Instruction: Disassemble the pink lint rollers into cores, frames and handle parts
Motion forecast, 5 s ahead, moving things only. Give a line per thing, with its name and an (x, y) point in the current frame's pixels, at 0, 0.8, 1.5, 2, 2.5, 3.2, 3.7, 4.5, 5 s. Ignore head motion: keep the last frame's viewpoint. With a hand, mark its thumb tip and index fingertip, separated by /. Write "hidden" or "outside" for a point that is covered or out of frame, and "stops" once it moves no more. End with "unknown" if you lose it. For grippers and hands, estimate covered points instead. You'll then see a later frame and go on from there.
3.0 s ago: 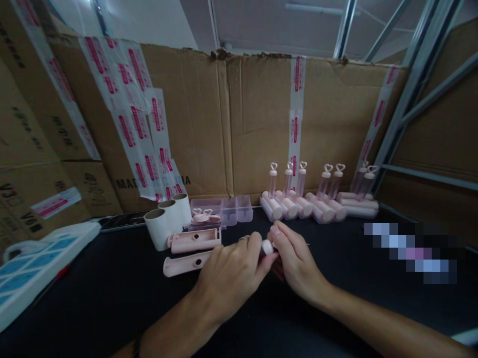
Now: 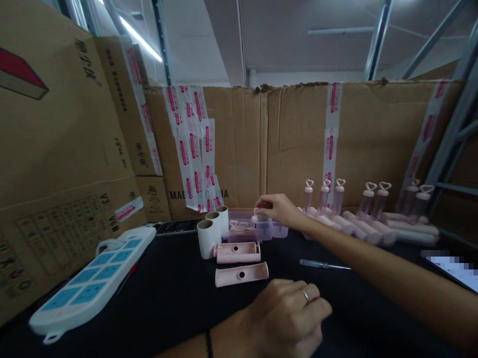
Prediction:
pink lint roller frame with handle: (307, 210) (307, 210) (307, 210) (307, 210) (304, 207) (313, 204) (317, 225) (321, 232) (347, 214)
translucent purple roller cover: (308, 221) (308, 221) (308, 221) (308, 221) (308, 221) (302, 212) (297, 245) (294, 262) (286, 254)
white lint roll core: hidden hidden hidden hidden hidden (302, 212) (298, 242) (298, 256) (326, 224)
left hand: (315, 320)/(323, 318) (313, 314)/(323, 311) (303, 298)/(313, 299) (295, 288)/(306, 293) (294, 286)/(304, 292) (299, 268)/(301, 275) (300, 266)/(282, 244) (293, 269)/(289, 242) (292, 262)/(275, 232)
right hand: (256, 211)/(257, 211) (235, 221)/(234, 215) (240, 212)/(241, 209) (308, 202)/(311, 201) (303, 204)/(307, 200) (314, 192)/(315, 200) (325, 226)/(313, 216) (330, 228)/(323, 223) (354, 212)/(352, 209)

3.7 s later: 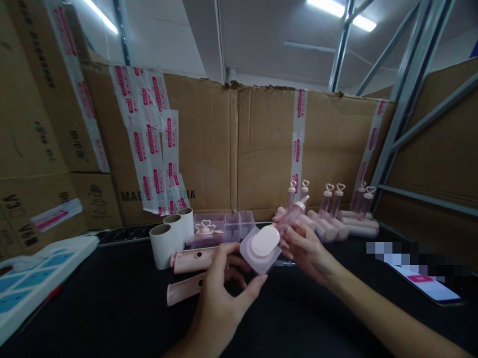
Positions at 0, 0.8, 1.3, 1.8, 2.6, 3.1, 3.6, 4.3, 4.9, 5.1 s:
pink lint roller frame with handle: (279, 229) (281, 237) (306, 217) (341, 193) (345, 192) (344, 192) (340, 194) (340, 195) (335, 213) (316, 234)
translucent purple roller cover: (259, 251) (254, 270) (246, 262) (261, 258) (273, 222) (261, 221) (256, 221) (261, 221) stops
white lint roll core: (260, 248) (258, 264) (288, 228) (317, 204) (323, 201) (321, 202) (318, 204) (317, 205) (309, 226) (292, 249)
left hand: (260, 273)/(244, 251) (253, 277)/(249, 249) (251, 271)/(234, 240) (263, 261)/(244, 260) (288, 233)/(279, 223) (272, 229)/(269, 218) (266, 226)/(264, 216) (264, 225)/(263, 215) (304, 257)/(302, 218) (302, 267)/(291, 225)
right hand: (286, 230)/(276, 220) (289, 232)/(283, 227) (313, 214)/(311, 212) (342, 200)/(348, 205) (348, 199)/(350, 203) (348, 198)/(348, 203) (344, 199)/(346, 204) (343, 199)/(344, 203) (331, 201)/(320, 198) (314, 217)/(306, 211)

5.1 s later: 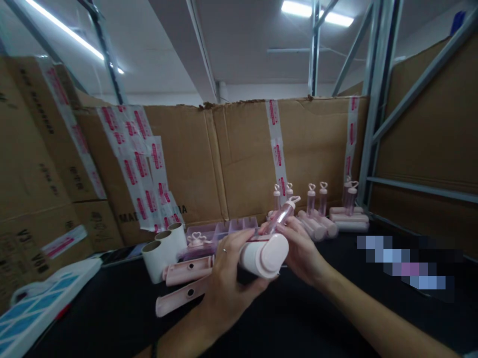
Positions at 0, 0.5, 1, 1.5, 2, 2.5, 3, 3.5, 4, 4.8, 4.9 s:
pink lint roller frame with handle: (274, 242) (234, 250) (249, 274) (266, 278) (270, 274) (257, 266) (254, 260) (256, 315) (255, 314) (244, 306) (244, 306)
white lint roll core: (258, 258) (219, 270) (237, 286) (259, 290) (254, 280) (249, 281) (244, 275) (221, 271) (217, 268) (229, 258) (232, 259)
left hand: (270, 273)/(255, 235) (234, 264)/(226, 253) (251, 287)/(246, 266) (265, 294)/(259, 264) (263, 287)/(261, 258) (258, 284)/(255, 251) (248, 270)/(246, 248) (223, 245)/(224, 243) (220, 243)/(219, 239) (240, 257)/(236, 231) (243, 259)/(239, 230)
right hand: (277, 225)/(273, 219) (256, 247)/(273, 278) (259, 290)/(237, 268) (280, 294)/(252, 276) (279, 291)/(256, 272) (265, 277)/(252, 267) (259, 268)/(254, 259) (255, 257)/(252, 264) (240, 268)/(245, 279) (256, 248)/(244, 241) (257, 254)/(244, 246)

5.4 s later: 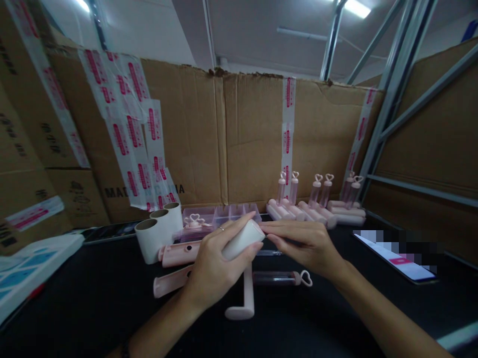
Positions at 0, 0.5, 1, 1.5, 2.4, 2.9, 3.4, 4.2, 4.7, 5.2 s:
white lint roll core: (243, 241) (244, 240) (247, 244) (248, 248) (245, 245) (246, 250) (242, 264) (206, 239) (218, 224) (227, 219)
round pink roll end plug: hidden hidden hidden (263, 240) (260, 236) (262, 217) hidden hidden hidden hidden
left hand: (259, 242)/(256, 211) (260, 238)/(256, 214) (263, 246)/(261, 219) (262, 254)/(263, 223) (258, 250)/(259, 222) (261, 255)/(258, 221) (258, 273)/(245, 229) (195, 219)/(203, 210) (214, 209)/(212, 211) (224, 212)/(214, 210)
right hand: (272, 240)/(257, 229) (274, 237)/(259, 230) (270, 242)/(257, 234) (269, 250)/(252, 237) (262, 249)/(251, 232) (266, 215)/(258, 221) unknown

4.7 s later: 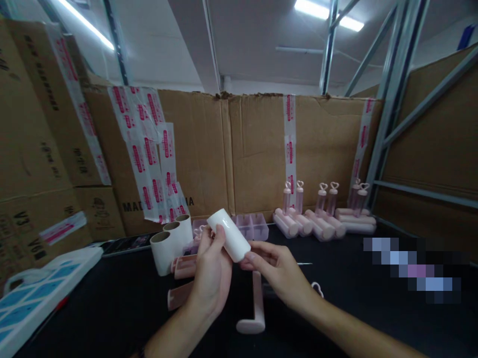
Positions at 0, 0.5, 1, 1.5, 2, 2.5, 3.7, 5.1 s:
pink lint roller frame with handle: (258, 298) (258, 298) (258, 298) (258, 298) (258, 298) (258, 298) (258, 298) (279, 241)
white lint roll core: (229, 235) (238, 230) (239, 231) (238, 232) (202, 212) (162, 201) (147, 278) (162, 267)
round pink roll end plug: hidden hidden (260, 246) (260, 245) (253, 231) hidden hidden hidden
left hand: (225, 221)/(223, 222) (235, 223)/(225, 221) (237, 226)/(225, 222) (236, 228)/(222, 222) (201, 209)/(188, 208) (163, 194)/(147, 196) (157, 274)/(150, 259) (225, 237)/(229, 228)
right hand: (245, 256)/(239, 244) (257, 243)/(252, 234) (258, 246)/(251, 235) (259, 245)/(253, 233) (252, 227)/(250, 225) (210, 223)/(212, 217) (285, 233)/(280, 234) (282, 249)/(272, 244)

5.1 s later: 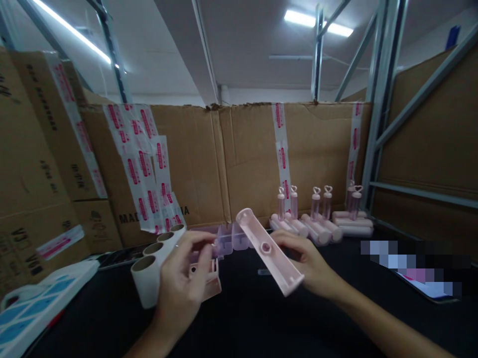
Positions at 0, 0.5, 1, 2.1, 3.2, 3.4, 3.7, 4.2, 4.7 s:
pink lint roller frame with handle: (269, 251) (248, 286) (231, 281) (237, 295) (230, 296) (229, 288) (243, 301) stops
clear-handled screwdriver: (265, 271) hidden hidden (289, 256) (318, 232) (317, 232) (307, 258) (306, 268) (306, 267)
left hand: (211, 249)/(215, 240) (246, 290)/(249, 274) (233, 283)/(234, 274) (240, 311)/(243, 324) (239, 298)/(236, 276) (219, 302)/(233, 258) (232, 319)/(242, 290) (234, 324)/(246, 298) (231, 324)/(245, 298)
right hand: (268, 260)/(259, 255) (262, 277)/(251, 261) unknown

